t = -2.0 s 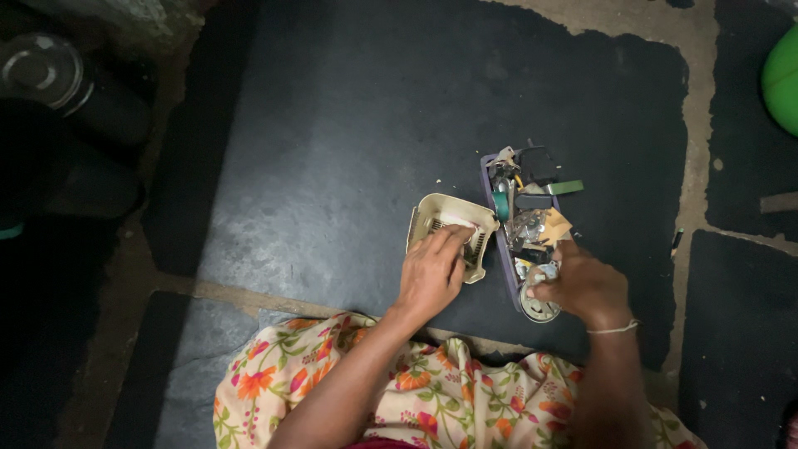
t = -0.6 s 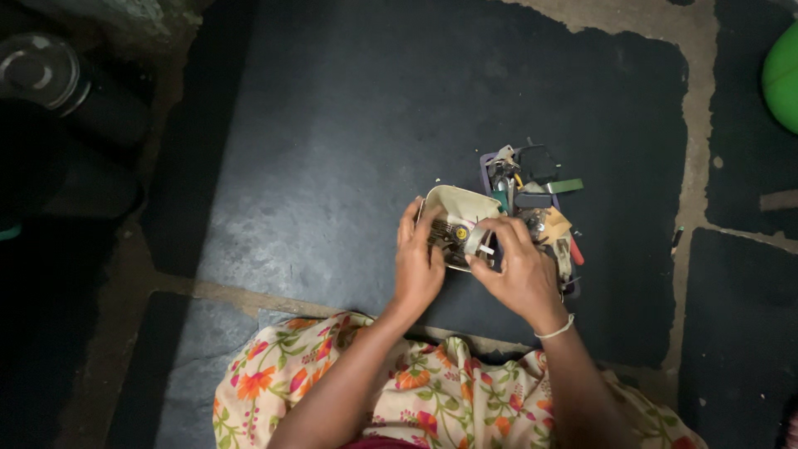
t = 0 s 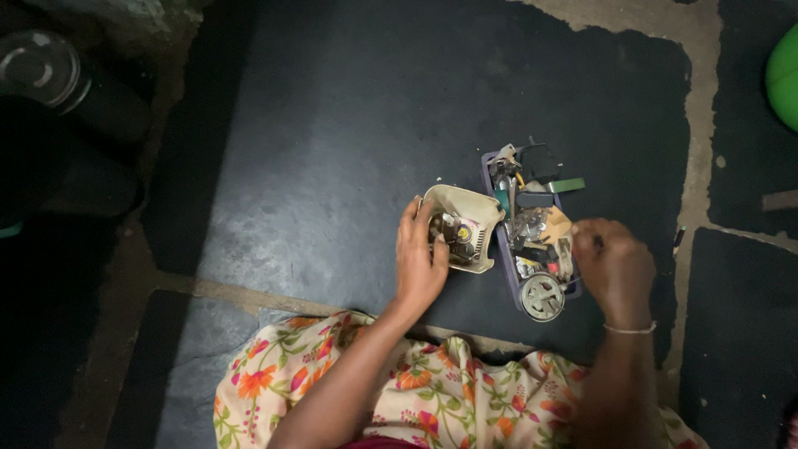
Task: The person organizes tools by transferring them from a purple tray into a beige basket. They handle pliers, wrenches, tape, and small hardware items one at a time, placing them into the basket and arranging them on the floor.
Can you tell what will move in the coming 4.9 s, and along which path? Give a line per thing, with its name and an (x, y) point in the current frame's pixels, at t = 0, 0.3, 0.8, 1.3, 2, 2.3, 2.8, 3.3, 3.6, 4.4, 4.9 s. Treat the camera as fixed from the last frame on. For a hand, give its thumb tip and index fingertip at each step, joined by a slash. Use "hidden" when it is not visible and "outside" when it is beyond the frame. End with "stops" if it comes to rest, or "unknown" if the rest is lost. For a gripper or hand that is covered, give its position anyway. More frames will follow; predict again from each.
beige plastic basket: (461, 228) (462, 228) (462, 229) (462, 229) (460, 228) (461, 227) (460, 228) (446, 219) stops
left hand: (437, 241)/(427, 199) (440, 240)/(432, 203) (440, 240)/(434, 205) (441, 239)/(437, 206) (439, 239)/(437, 206) (439, 238)/(426, 200) (435, 244)/(422, 198) (424, 238)/(405, 193) (423, 240)/(407, 194) stops
right hand: (581, 230)/(579, 231) (536, 270)/(550, 241) (534, 266)/(541, 245) (524, 260)/(533, 246) (533, 242)/(532, 235) (492, 250)/(488, 236) (507, 241)/(505, 234) (470, 289)/(479, 280) (468, 294)/(478, 291) (499, 235)/(496, 229) (500, 240)/(532, 221)

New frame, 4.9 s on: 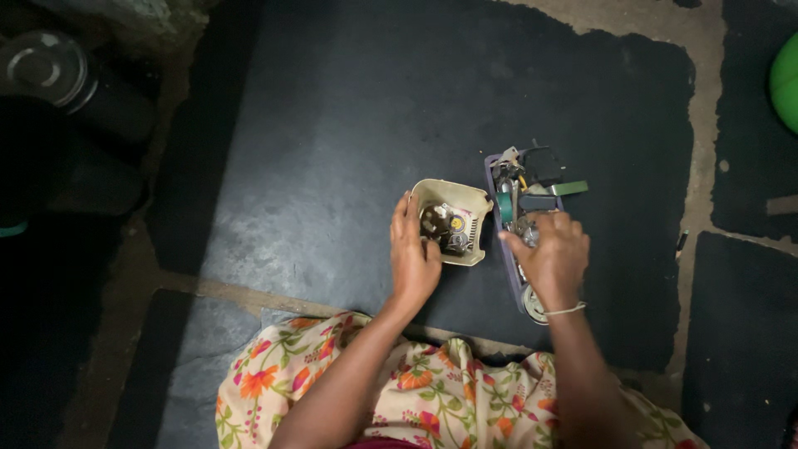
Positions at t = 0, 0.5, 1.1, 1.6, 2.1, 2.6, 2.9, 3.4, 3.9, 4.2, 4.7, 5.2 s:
beige plastic basket: (450, 222) (451, 222) (451, 222) (451, 222) (450, 223) (462, 230) (475, 238) (476, 234) (463, 231) stops
clear plastic bag of hardware: (529, 231) (529, 230) (527, 231) (527, 222) (533, 212) (516, 223) (477, 236) (471, 236) (466, 243) stops
black-handled metal tool: (532, 256) (532, 256) (532, 256) (532, 256) (532, 256) (532, 256) (532, 256) (532, 256) (532, 256) (532, 256) (537, 252) (551, 246)
left hand: (425, 243)/(413, 195) (425, 244)/(413, 194) (425, 244)/(413, 194) (426, 244)/(414, 194) (425, 243)/(412, 194) (435, 252)/(430, 197) (442, 261)/(444, 202) (445, 260)/(447, 204) (434, 253)/(424, 201) (433, 252)/(422, 200) (436, 250)/(426, 200) (439, 247)/(427, 200)
right hand: (502, 242)/(533, 223) (516, 235)/(534, 218) (514, 234)/(522, 221) (520, 236)/(526, 223) (542, 226)/(542, 221) (545, 252)/(547, 244) (502, 257)/(500, 249) (483, 247)/(482, 240) (528, 233)/(522, 229) (544, 254)/(549, 245) (540, 262)/(545, 244) (567, 255)/(569, 235)

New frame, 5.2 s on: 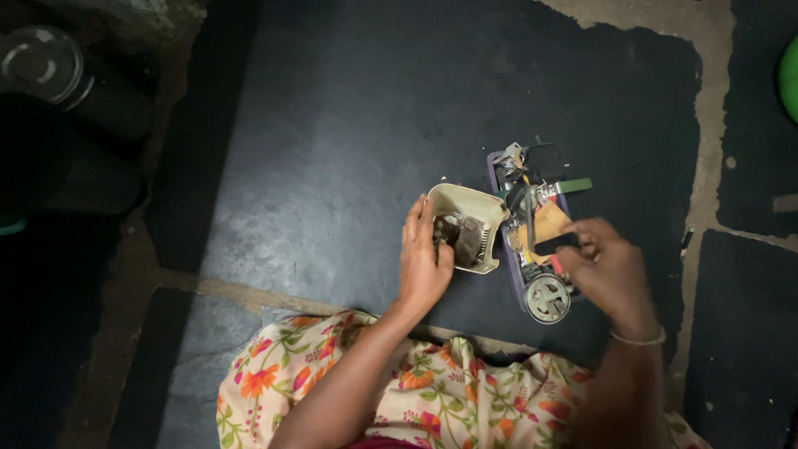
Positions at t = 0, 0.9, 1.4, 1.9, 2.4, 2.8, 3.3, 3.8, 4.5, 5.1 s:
black-handled metal tool: (552, 243) (567, 259) (522, 245) (485, 220) (463, 228) stops
brown paper packet: (546, 228) (546, 228) (546, 228) (546, 228) (546, 228) (546, 228) (546, 228) (546, 228) (546, 228) (556, 214)
small silver metal piece: hidden hidden hidden hidden hidden hidden (519, 233) (489, 234) hidden hidden
left hand: (440, 245)/(427, 197) (440, 229)/(429, 199) (430, 220)/(432, 198) (431, 221)/(433, 197) (426, 220)/(431, 197) (436, 221)/(432, 197) stops
right hand: (568, 253)/(571, 232) (629, 259)/(624, 256) (556, 274)/(556, 270) (501, 246)/(494, 241) (455, 261)/(444, 240) (562, 226)/(552, 214) (515, 243)/(522, 228) (504, 246)/(497, 232) (561, 227)/(583, 214) (574, 224)/(580, 218)

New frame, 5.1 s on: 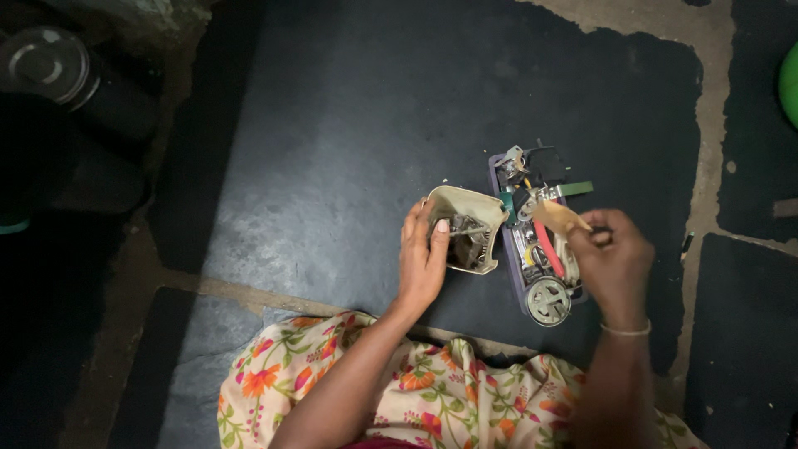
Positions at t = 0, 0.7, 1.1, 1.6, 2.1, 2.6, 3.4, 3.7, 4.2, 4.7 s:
brown paper packet: (559, 217) (456, 211) stops
off-white electrical plug: (567, 256) (567, 256) (567, 256) (567, 256) (568, 245) (573, 241) (479, 236) (464, 240) stops
right hand: (576, 227)/(582, 221) (501, 233)/(504, 220) (604, 217)/(600, 217) (572, 250)/(588, 239) (560, 264)/(579, 268) (570, 257)/(584, 267) (493, 251)/(502, 228) (475, 254)/(475, 234) (519, 235)/(519, 225) (562, 243)/(561, 237)

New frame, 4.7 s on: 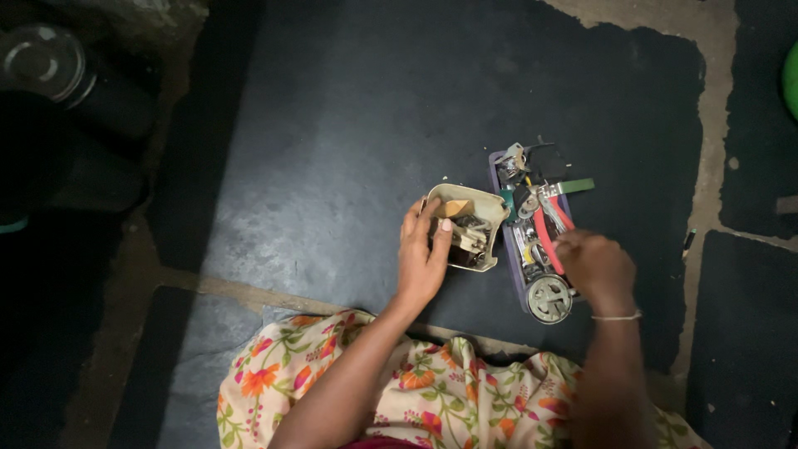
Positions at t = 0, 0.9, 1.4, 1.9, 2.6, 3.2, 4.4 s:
small dark gray bar: hidden hidden (527, 203) (542, 212) (475, 219) (469, 215) hidden
green tape roll: (507, 200) (507, 200) (507, 200) (507, 200) (507, 200) (507, 200) (545, 201)
right hand: (563, 241)/(562, 235) (520, 226)/(516, 194) (523, 217)/(526, 201) (539, 212)/(539, 203) (491, 236)/(488, 223) (510, 229)/(502, 219) (547, 217)/(549, 205)

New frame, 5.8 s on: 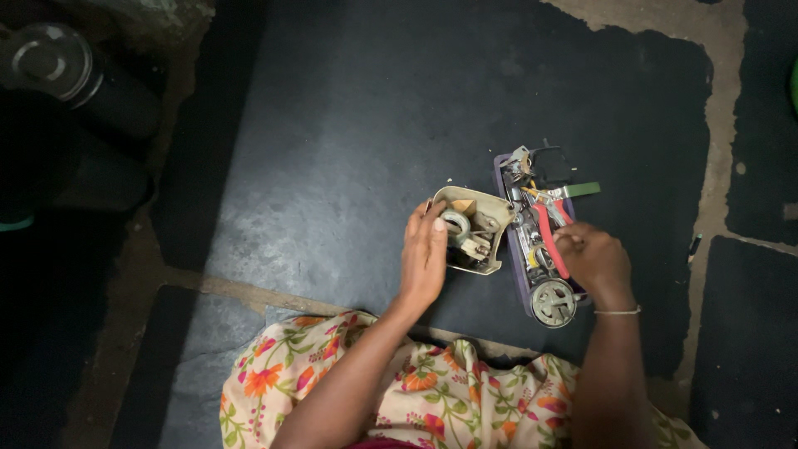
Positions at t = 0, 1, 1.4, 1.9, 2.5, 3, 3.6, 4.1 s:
round metal bell-like part: (554, 303) (554, 303) (554, 303) (554, 303) (542, 301) (546, 288) (557, 249) (504, 244)
green tape roll: (454, 226) (453, 226) (453, 228) (452, 239) (449, 229) (443, 227) (453, 242) (452, 246)
yellow tape roll: hidden (537, 228) (481, 231) stops
left hand: (441, 222)/(441, 201) (456, 245)/(440, 200) (455, 243)/(447, 210) (434, 230)/(452, 224) (450, 230)/(441, 200) (460, 236)/(431, 213) (473, 255)/(436, 218) (465, 266)/(435, 222)
right hand: (564, 238)/(560, 232) (541, 243)/(537, 242) (526, 235)/(520, 223) (530, 268)/(539, 252) (542, 330)/(536, 271) (528, 314)/(536, 259) (537, 272)/(568, 219) (482, 269)/(528, 219)

